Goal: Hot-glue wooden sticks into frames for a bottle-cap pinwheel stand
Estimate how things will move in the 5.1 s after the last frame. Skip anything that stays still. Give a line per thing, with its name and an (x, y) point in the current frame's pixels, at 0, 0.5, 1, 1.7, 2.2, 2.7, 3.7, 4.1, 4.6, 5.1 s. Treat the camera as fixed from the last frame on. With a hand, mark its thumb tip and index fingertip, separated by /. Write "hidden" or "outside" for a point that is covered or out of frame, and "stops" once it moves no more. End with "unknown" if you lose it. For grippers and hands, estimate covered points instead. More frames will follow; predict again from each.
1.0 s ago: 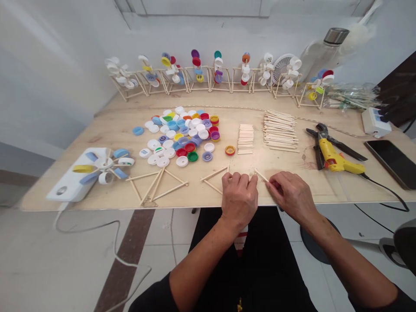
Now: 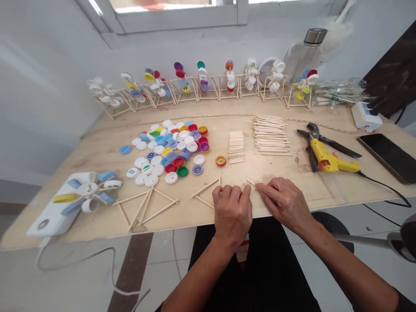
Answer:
V-shaped wooden stick frame: (251, 183) (251, 182) (250, 182) (252, 183) (253, 185) (256, 193) stops
left hand: (245, 196)/(250, 188) (244, 196)/(249, 187) (245, 195)/(250, 187) (245, 197)/(250, 188) (246, 199)/(251, 191) (232, 211)/(238, 207) (238, 217)/(242, 221) (237, 217)/(242, 221) (233, 222)/(239, 224) (232, 224)/(238, 226)
right hand: (264, 192)/(256, 186) (263, 192)/(256, 187) (264, 191)/(256, 188) (265, 192)/(256, 187) (266, 195)/(258, 191) (281, 196)/(272, 188) (280, 205)/(272, 198) (287, 199)/(279, 190) (284, 159)/(280, 158) (282, 157)/(281, 161)

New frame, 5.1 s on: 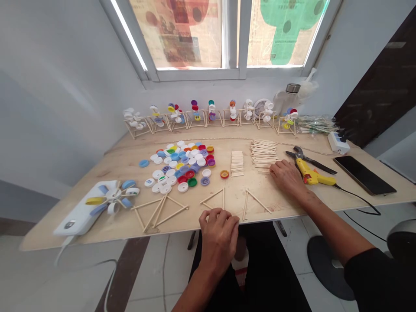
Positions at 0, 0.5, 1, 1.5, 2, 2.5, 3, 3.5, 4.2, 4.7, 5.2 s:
single wooden stick: hidden (255, 218) (259, 245) (257, 226) (238, 203) (230, 203) (257, 208) (258, 210) stops
left hand: (234, 221)/(239, 224) (244, 227)/(247, 219) (247, 243)/(251, 245) (241, 231)/(243, 234) (228, 210)/(228, 214) (219, 210)/(220, 214) (246, 214)/(246, 218) (245, 214)/(246, 217) (245, 217)/(246, 215) (243, 218)/(245, 217) (252, 215)/(252, 217)
right hand: (273, 171)/(273, 174) (266, 221)/(266, 226) (271, 248)/(271, 256) (292, 221)/(286, 217) (327, 185)/(324, 175) (325, 184)/(322, 175) (320, 195)/(315, 184) (321, 194)/(312, 181) (320, 193)/(316, 182) (325, 190)/(320, 180) (330, 187)/(323, 179)

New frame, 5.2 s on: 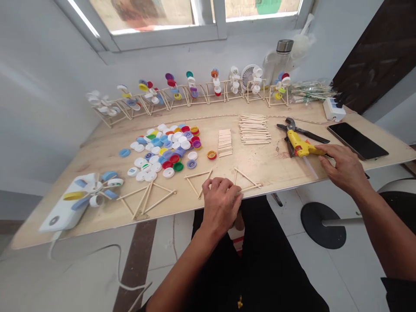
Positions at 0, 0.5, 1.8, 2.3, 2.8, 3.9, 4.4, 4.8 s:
yellow hot glue gun: (301, 146) (301, 146) (299, 145) (308, 138) (311, 162) (255, 198) stops
single wooden stick: (247, 189) (248, 188) (224, 181) (228, 179) hidden hidden hidden hidden
left hand: (239, 193)/(240, 195) (242, 190)/(242, 193) (220, 187)/(223, 186) (226, 187)/(234, 187) stops
right hand: (321, 157)/(314, 150) (319, 157)/(314, 148) (306, 152)/(302, 142) (307, 148)/(308, 140) (301, 172)/(298, 165) (258, 209)/(266, 209) stops

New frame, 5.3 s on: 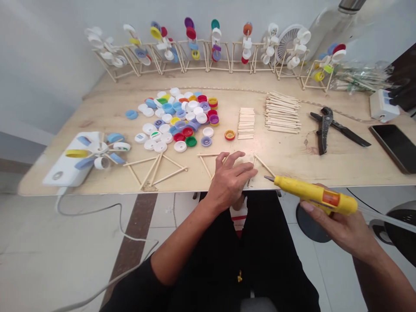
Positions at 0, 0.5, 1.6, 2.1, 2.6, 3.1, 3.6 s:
yellow hot glue gun: (317, 194) (322, 198) (319, 196) (319, 198) (319, 197) (351, 197) (333, 200)
left hand: (248, 173)/(255, 174) (260, 179)/(270, 175) (268, 184)/(270, 176) (268, 184)/(270, 177) (268, 185)/(269, 177) (269, 185)/(270, 177) (255, 185)/(260, 177)
right hand: (302, 205)/(306, 207) (314, 207)/(314, 206) (314, 206)/(316, 205) (314, 207)/(320, 211) (315, 207)/(318, 209) (331, 208)/(330, 209) (322, 210)/(325, 209)

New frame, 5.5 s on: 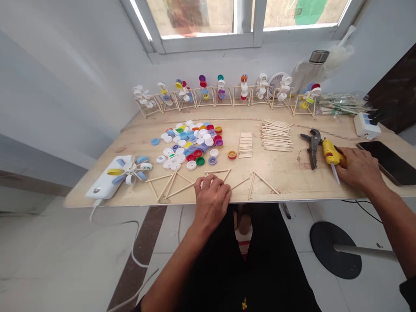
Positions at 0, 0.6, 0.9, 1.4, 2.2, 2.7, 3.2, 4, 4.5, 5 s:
single wooden stick: (239, 185) (247, 187) (259, 200) (257, 196) (257, 194) (257, 195) (257, 195) (264, 194) stops
left hand: (229, 190)/(230, 193) (235, 192)/(236, 196) (250, 199)/(250, 205) (240, 197)/(244, 196) (245, 196)/(246, 199) stops
right hand: (332, 161)/(336, 151) (306, 180)/(301, 169) (271, 201)/(265, 200) (270, 195)/(269, 199) (268, 193)/(267, 197) (269, 193)/(267, 197) (268, 192)/(266, 198) (286, 193)/(284, 192) (282, 194)/(280, 193) (283, 193)/(283, 195)

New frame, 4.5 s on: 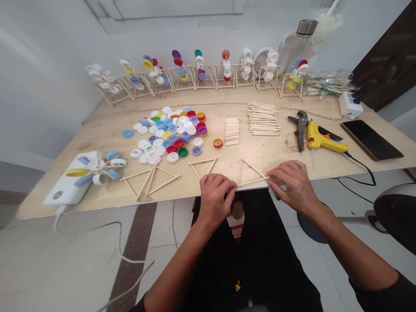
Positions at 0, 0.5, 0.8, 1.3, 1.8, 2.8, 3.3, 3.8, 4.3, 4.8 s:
single wooden stick: (252, 181) (252, 181) (252, 181) (252, 181) (252, 181) (251, 181) (257, 178) (261, 177) stops
left hand: (234, 186)/(236, 191) (233, 186)/(235, 191) (233, 186)/(235, 191) (233, 186)/(235, 191) (233, 186)/(235, 191) (232, 187)/(235, 188) (250, 179)/(251, 180) (258, 171)/(257, 175) stops

